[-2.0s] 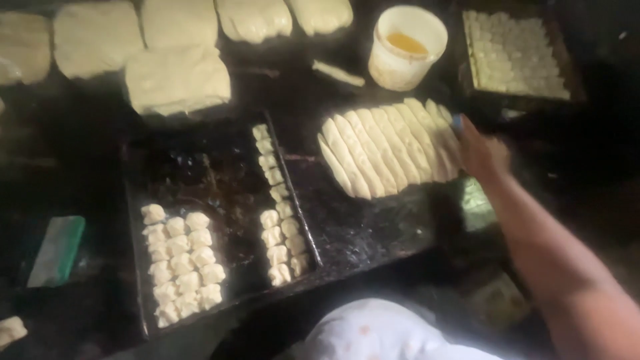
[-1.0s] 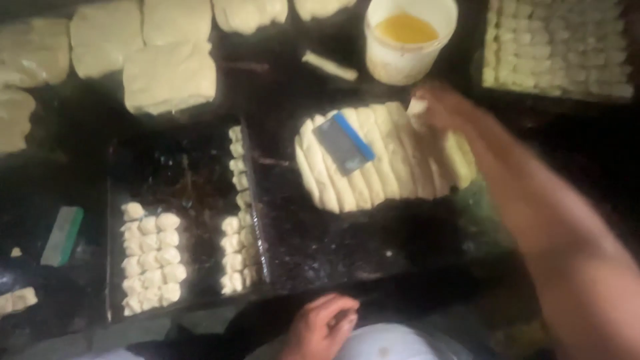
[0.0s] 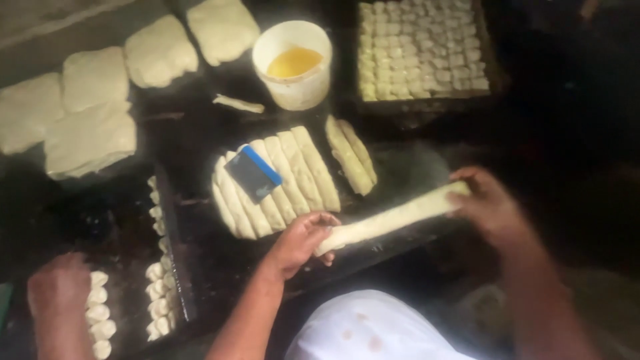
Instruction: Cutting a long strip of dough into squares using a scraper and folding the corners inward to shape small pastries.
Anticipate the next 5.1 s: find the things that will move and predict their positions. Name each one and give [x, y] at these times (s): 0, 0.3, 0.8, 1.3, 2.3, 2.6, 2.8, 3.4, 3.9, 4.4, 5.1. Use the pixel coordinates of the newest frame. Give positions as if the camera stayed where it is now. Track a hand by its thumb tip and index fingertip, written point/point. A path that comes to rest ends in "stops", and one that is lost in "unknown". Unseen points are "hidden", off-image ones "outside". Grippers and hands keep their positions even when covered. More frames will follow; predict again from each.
blue-handled dough scraper: [253, 173] [253, 173] [253, 173] [253, 173] [253, 173] [253, 173] [253, 173] [253, 173] [253, 173] [253, 173] [256, 187]
long dough strip: [394, 217] [415, 213] [405, 208] [395, 222] [386, 235] [387, 233] [374, 233] [366, 237] [361, 227] [336, 256] [328, 272]
left hand: [333, 234]/[339, 229] [367, 223]/[371, 219] [374, 228]/[376, 223] [360, 239]/[363, 230] [348, 245]/[353, 240] [342, 246]/[347, 241] [330, 249]/[336, 246] [312, 258]/[312, 249] [295, 263]/[293, 257] [244, 269]/[238, 258] [257, 332]/[234, 311]
right hand: [447, 199]/[450, 182] [478, 184]/[484, 171] [448, 206]/[454, 193] [420, 228]/[420, 213] [376, 249]/[379, 231] [363, 261]/[365, 241] [350, 262]/[350, 242] [326, 282]/[323, 260] [306, 290]/[300, 264] [275, 323]/[268, 286] [256, 192]/[261, 160]

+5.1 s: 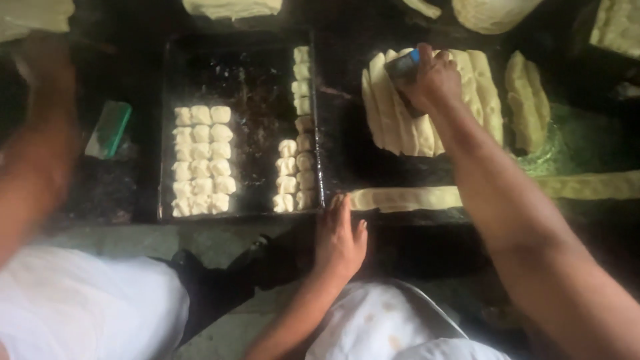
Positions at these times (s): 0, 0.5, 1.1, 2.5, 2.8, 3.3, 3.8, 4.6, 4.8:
blue-handled dough scraper: [406, 76] [402, 203] [452, 184] outside outside [474, 99] stops
long dough strip: [485, 194] [483, 185] [524, 170] hidden hidden hidden hidden hidden hidden
thin dough scrap: [422, 7] [422, 7] [422, 7] [422, 7] [422, 7] [422, 7] [422, 7] [378, 12] [341, 117]
small dough square: hidden hidden [368, 193] [381, 190] [383, 189] [391, 196] [371, 183] [342, 185] [352, 168]
left hand: [364, 223]/[349, 195] [363, 219]/[350, 188] [364, 209]/[353, 180] [363, 197]/[358, 186] [366, 191]/[359, 178] [370, 198]/[364, 177] [366, 194]/[360, 182] [349, 190]/[350, 181] [353, 176]/[349, 166]
right hand: [399, 84]/[422, 47] [411, 187]/[420, 153] [438, 174]/[450, 143] outside outside [464, 155]/[460, 127] [392, 195]/[386, 180] [392, 23]/[395, 18] [365, 163]/[362, 157]

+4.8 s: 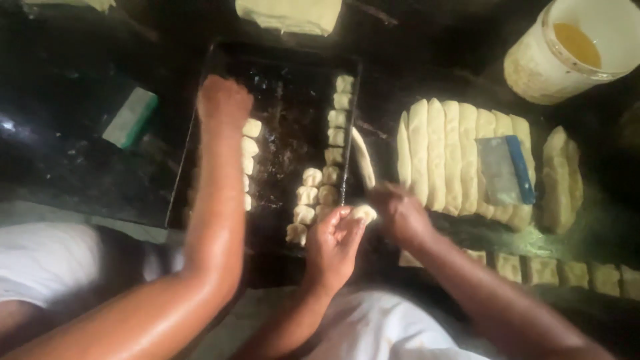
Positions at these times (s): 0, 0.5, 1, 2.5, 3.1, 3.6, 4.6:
thin dough scrap: [363, 158] [365, 172] stops
small dough square: [363, 213] [378, 171] [445, 245] [374, 230] [308, 149] [314, 154] [315, 154]
small dough square: [410, 258] [410, 258] [410, 258] [410, 258] [410, 258] [410, 258] [380, 232]
left hand: [362, 221]/[360, 209] [374, 166]/[372, 163] [461, 258]/[459, 244] [375, 238]/[384, 226] [292, 197]/[277, 164] [309, 155]/[315, 141] [394, 249]/[390, 227]
right hand: [374, 205]/[372, 199] [390, 270]/[380, 263] [455, 242]/[454, 233] [396, 252]/[395, 245] [307, 151]/[309, 141] [382, 173]/[378, 155] [405, 247]/[401, 236]

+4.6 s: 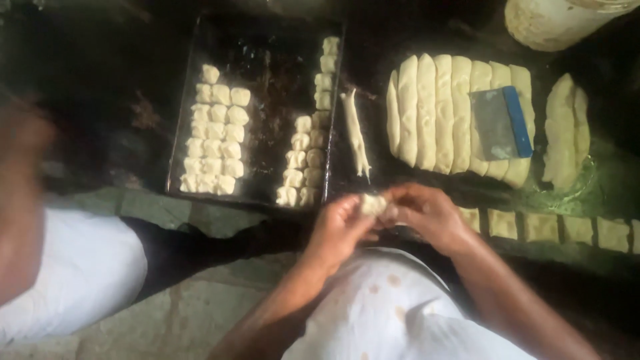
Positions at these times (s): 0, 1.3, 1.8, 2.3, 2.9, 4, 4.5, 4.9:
small dough square: [373, 205] [350, 183] [327, 180] [347, 156] [407, 190] [418, 196] [400, 190] [365, 171]
left hand: [379, 219]/[376, 197] [342, 192]/[346, 181] [320, 190]/[318, 178] [341, 167]/[342, 152] [397, 192]/[408, 186] [422, 204]/[418, 195] [403, 205]/[406, 180] [368, 181]/[376, 170]
right hand: [393, 216]/[390, 207] [386, 206]/[383, 196] [359, 171]/[362, 167] [374, 189]/[367, 178] [414, 188]/[419, 178] [425, 194]/[420, 179] [403, 208]/[409, 194] [389, 199]/[386, 195]

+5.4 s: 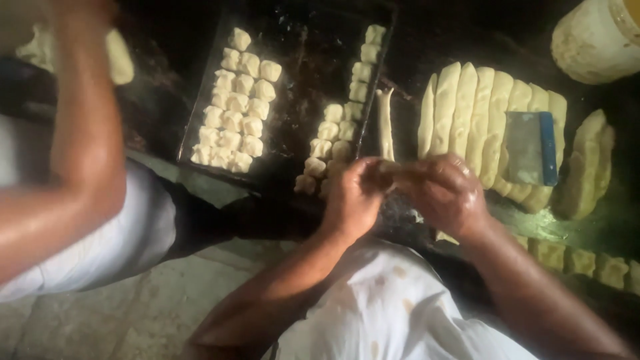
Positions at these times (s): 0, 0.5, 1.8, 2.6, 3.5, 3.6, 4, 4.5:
thin dough scrap: [386, 125] [386, 125] [386, 125] [386, 125] [412, 142] [411, 134] [415, 159] [415, 159]
small dough square: [388, 170] [356, 102] [379, 84] [358, 83] stops
small dough square: [446, 237] [446, 237] [484, 222] [451, 203] [439, 156] [443, 152] [428, 158] [474, 201]
left hand: [387, 173]/[389, 164] [339, 154]/[318, 117] [384, 88]/[383, 85] [435, 224]/[433, 212] [420, 158]/[424, 150] [422, 155]/[426, 148] [414, 157]/[418, 152] [461, 215]/[461, 194]
right hand: [403, 185]/[397, 176] [358, 113]/[360, 105] [476, 216]/[478, 206] [449, 210]/[453, 201] [414, 200]/[416, 192] [411, 204]/[412, 196] [437, 260]/[419, 253] [462, 192]/[462, 177]

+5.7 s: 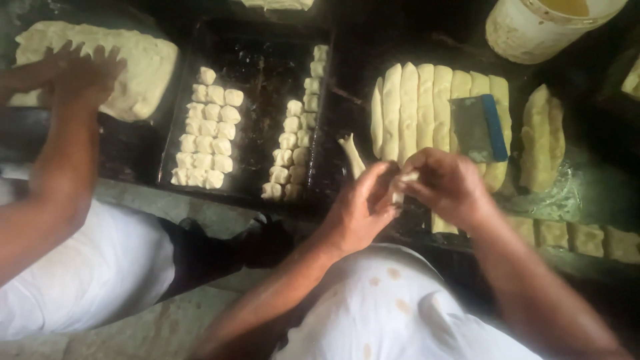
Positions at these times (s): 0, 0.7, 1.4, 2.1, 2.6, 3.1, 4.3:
small dough square: [402, 184] [369, 187] [360, 188] [300, 65] [309, 71] [299, 66] [293, 73]
small dough square: [444, 223] [444, 223] [444, 223] [444, 223] [444, 223] [444, 223] [357, 161]
left hand: [397, 203]/[390, 178] [366, 181]/[372, 172] [288, 186]/[284, 163] [275, 139]/[269, 124] [264, 142]/[260, 130] [262, 149]/[256, 137] [358, 164]/[363, 159]
right hand: [402, 195]/[401, 183] [383, 195]/[382, 193] [359, 192]/[357, 188] [298, 89]/[304, 72] [309, 88]/[307, 76] [303, 74]/[309, 70] [375, 181]/[376, 167]

